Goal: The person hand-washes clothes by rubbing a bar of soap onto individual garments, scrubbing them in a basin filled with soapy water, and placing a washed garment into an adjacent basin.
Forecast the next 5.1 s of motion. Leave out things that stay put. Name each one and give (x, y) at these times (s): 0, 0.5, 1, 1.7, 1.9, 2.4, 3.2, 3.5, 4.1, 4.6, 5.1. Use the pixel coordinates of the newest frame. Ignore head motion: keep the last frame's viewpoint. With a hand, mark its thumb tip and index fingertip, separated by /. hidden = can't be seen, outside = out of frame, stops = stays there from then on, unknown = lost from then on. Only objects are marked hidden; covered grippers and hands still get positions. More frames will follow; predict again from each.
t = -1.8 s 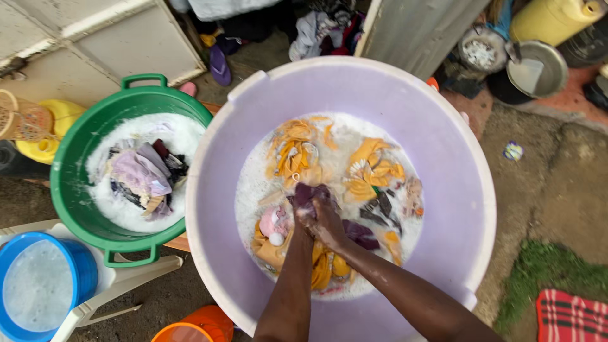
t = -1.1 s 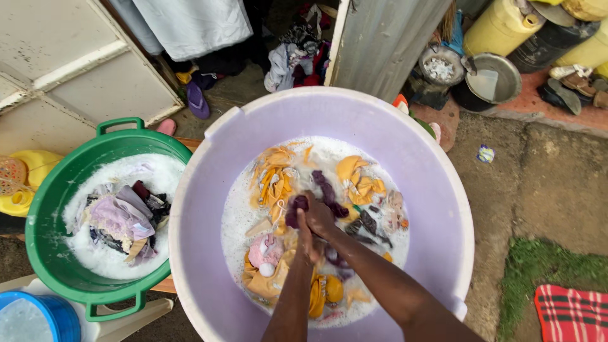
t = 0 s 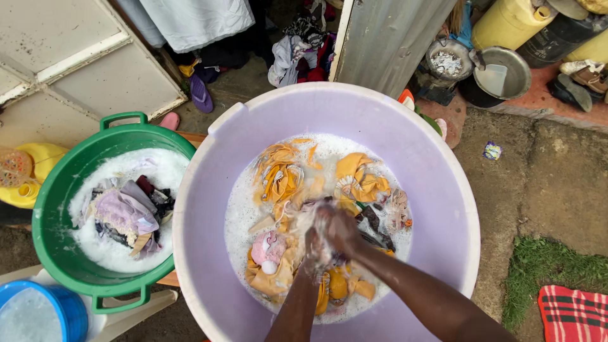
maroon knitted garment: (325, 211) (331, 225) (316, 214) (325, 229) (328, 236) (307, 270) (277, 235) (284, 222) (284, 239) (284, 235) (279, 241)
left hand: (321, 219)/(328, 213) (307, 218)/(315, 214) (311, 207)/(317, 208) (309, 211)/(337, 214) (327, 232)/(337, 236) (306, 242)/(319, 221) (300, 211)/(310, 219) (306, 210)/(316, 216) (315, 220)/(313, 220) (317, 219)/(319, 219) (308, 219)/(309, 221)
right hand: (313, 224)/(306, 221) (332, 187)/(341, 187) (315, 236)/(314, 229) (320, 237)/(329, 199) (333, 245)/(334, 226) (334, 218)/(317, 214) (290, 266)/(286, 258) (294, 234)/(299, 237) (311, 209)/(316, 211) (308, 238)/(309, 240) (322, 205)/(327, 204)

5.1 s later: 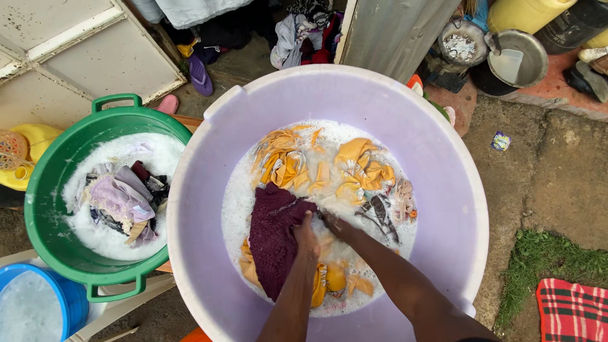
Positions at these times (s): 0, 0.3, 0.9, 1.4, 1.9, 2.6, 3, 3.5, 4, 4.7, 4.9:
maroon knitted garment: (277, 233) (272, 236) (286, 226) (280, 229) (301, 255) (315, 226) (299, 216) (333, 210) (302, 214) (309, 212) (305, 210)
left hand: (308, 212)/(308, 213) (303, 205)/(309, 206) (308, 203)/(315, 208) (309, 208)/(316, 211) (304, 226)/(311, 226) (285, 205)/(284, 209) (308, 209)/(307, 210) (310, 205)/(312, 208) (315, 207)/(318, 210) (306, 209)/(309, 213) (312, 212)/(324, 214)
right hand: (322, 198)/(327, 197) (297, 258)/(295, 255) (316, 196)/(319, 199) (309, 213)/(309, 206) (295, 219)/(297, 200) (330, 214)/(329, 190) (304, 232)/(306, 204) (339, 188)/(346, 164) (307, 242)/(306, 225) (330, 221)/(316, 207) (312, 208)/(315, 201)

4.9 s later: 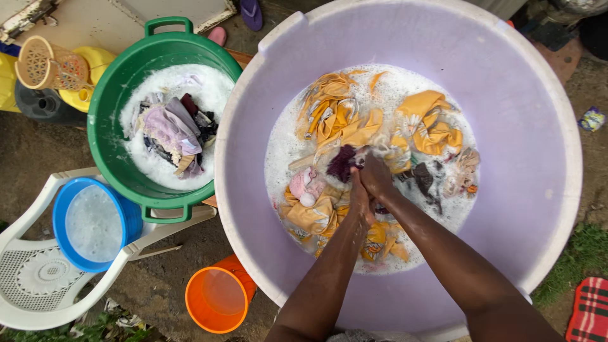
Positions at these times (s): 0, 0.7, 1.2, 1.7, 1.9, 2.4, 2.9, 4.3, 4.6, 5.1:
maroon knitted garment: (348, 165) (350, 164) (350, 182) (351, 158) (348, 148) (378, 172) (379, 178) (408, 188) (379, 167) (229, 108)
left hand: (355, 169)/(366, 172) (347, 164)/(341, 173) (360, 163)/(354, 166) (366, 190)/(344, 168) (365, 189)/(345, 179) (365, 168)/(388, 186) (370, 171)/(381, 166) (436, 206)/(439, 199) (411, 171)/(405, 168) (254, 151)/(236, 143)
right hand: (357, 165)/(361, 157) (379, 171)/(372, 154) (352, 204)/(361, 176) (363, 168)/(369, 155) (358, 172)/(360, 161) (389, 190)/(378, 170) (377, 170)/(398, 141) (368, 172)/(387, 168) (351, 156)/(369, 151) (312, 129)/(311, 130)

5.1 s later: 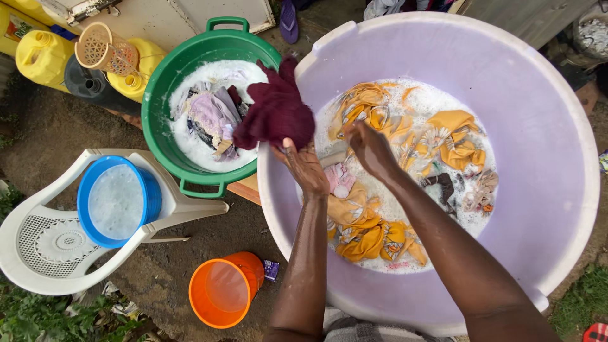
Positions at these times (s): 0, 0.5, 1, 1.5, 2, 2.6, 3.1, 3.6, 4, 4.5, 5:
maroon knitted garment: (275, 109) (243, 126) stops
pink baby hat with pompom: (339, 179) (349, 198) (382, 197) (392, 189) (385, 187) (406, 206) (378, 179) (377, 187) (380, 182) (404, 171) (400, 167)
beige bar of soap: (333, 158) (387, 161) (434, 163) (420, 153) stops
left hand: (297, 147)/(276, 140) (344, 201)/(338, 197) (379, 204)/(366, 200) (385, 191)/(375, 165) (375, 183)/(369, 165) (381, 200)/(396, 189) (350, 181)/(353, 163) (345, 168)/(351, 165) (348, 163)/(346, 154) (376, 177)/(375, 175) (371, 165)/(366, 156)
right hand: (346, 137)/(343, 139) (338, 190)/(337, 176) (420, 191)/(431, 170) (409, 182)/(405, 161) (406, 171)/(405, 164) (413, 172)/(408, 168) (440, 154)/(439, 150) (399, 201)/(400, 198) (390, 177)/(390, 166) (428, 157)/(421, 145) (427, 158)/(419, 153)

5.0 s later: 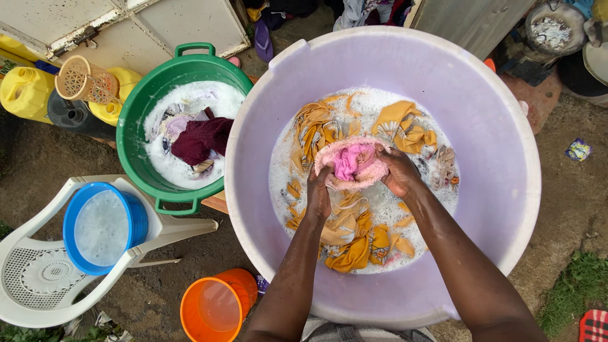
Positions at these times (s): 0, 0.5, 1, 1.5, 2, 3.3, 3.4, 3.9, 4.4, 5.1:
pink baby hat with pompom: (351, 162) (352, 178) (324, 170) (338, 174) (330, 187) (338, 178) (333, 186) (352, 190) (338, 181) (348, 182)
left hand: (326, 164)/(324, 156) (328, 172)/(333, 173) (338, 180)/(329, 180) (335, 172)/(343, 173) (332, 180)/(332, 190) (337, 185)/(329, 192) (346, 186)/(340, 193) (361, 184)/(356, 187) (329, 176)/(318, 182) (351, 174)/(350, 174)
right hand: (378, 151)/(373, 148) (364, 167)/(366, 159) (329, 177)/(331, 172) (337, 171)/(338, 172) (328, 175)/(343, 161) (341, 171)/(344, 163) (337, 166)/(339, 156) (342, 167)/(340, 172) (353, 166)/(365, 161) (341, 157)/(345, 160)

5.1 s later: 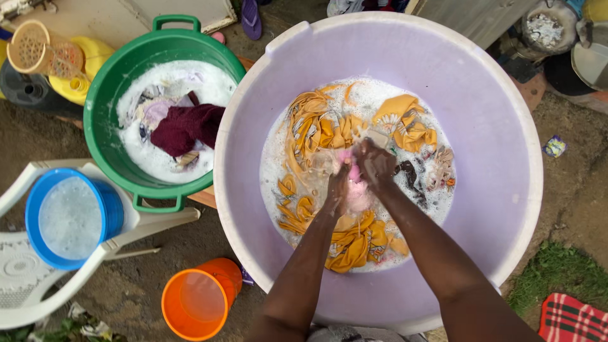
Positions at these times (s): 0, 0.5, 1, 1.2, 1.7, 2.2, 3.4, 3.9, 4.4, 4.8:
pink baby hat with pompom: (354, 181) (343, 176) (349, 189) (358, 190) (362, 196) (356, 211) (350, 165) (347, 196) (335, 158) (343, 151)
beige bar of soap: (376, 139) (376, 139) (376, 139) (376, 139) (376, 139) (376, 139) (334, 186) (343, 181) (325, 196) (326, 189)
left hand: (359, 173)/(355, 171) (344, 179)/(332, 180) (330, 166)/(336, 170) (324, 169)/(322, 176) (337, 162)/(332, 186) (344, 171)/(355, 188) (337, 163)/(351, 162) (337, 159)/(350, 156) (322, 151)/(333, 142) (331, 150)/(346, 143)
right hand: (350, 155)/(354, 158) (343, 170)/(344, 167) (362, 183)/(369, 182) (363, 177)/(374, 168) (368, 174)/(367, 176) (351, 173)/(350, 170) (335, 183)/(344, 163) (328, 172)/(335, 164) (327, 180)/(345, 172) (338, 167)/(352, 161)

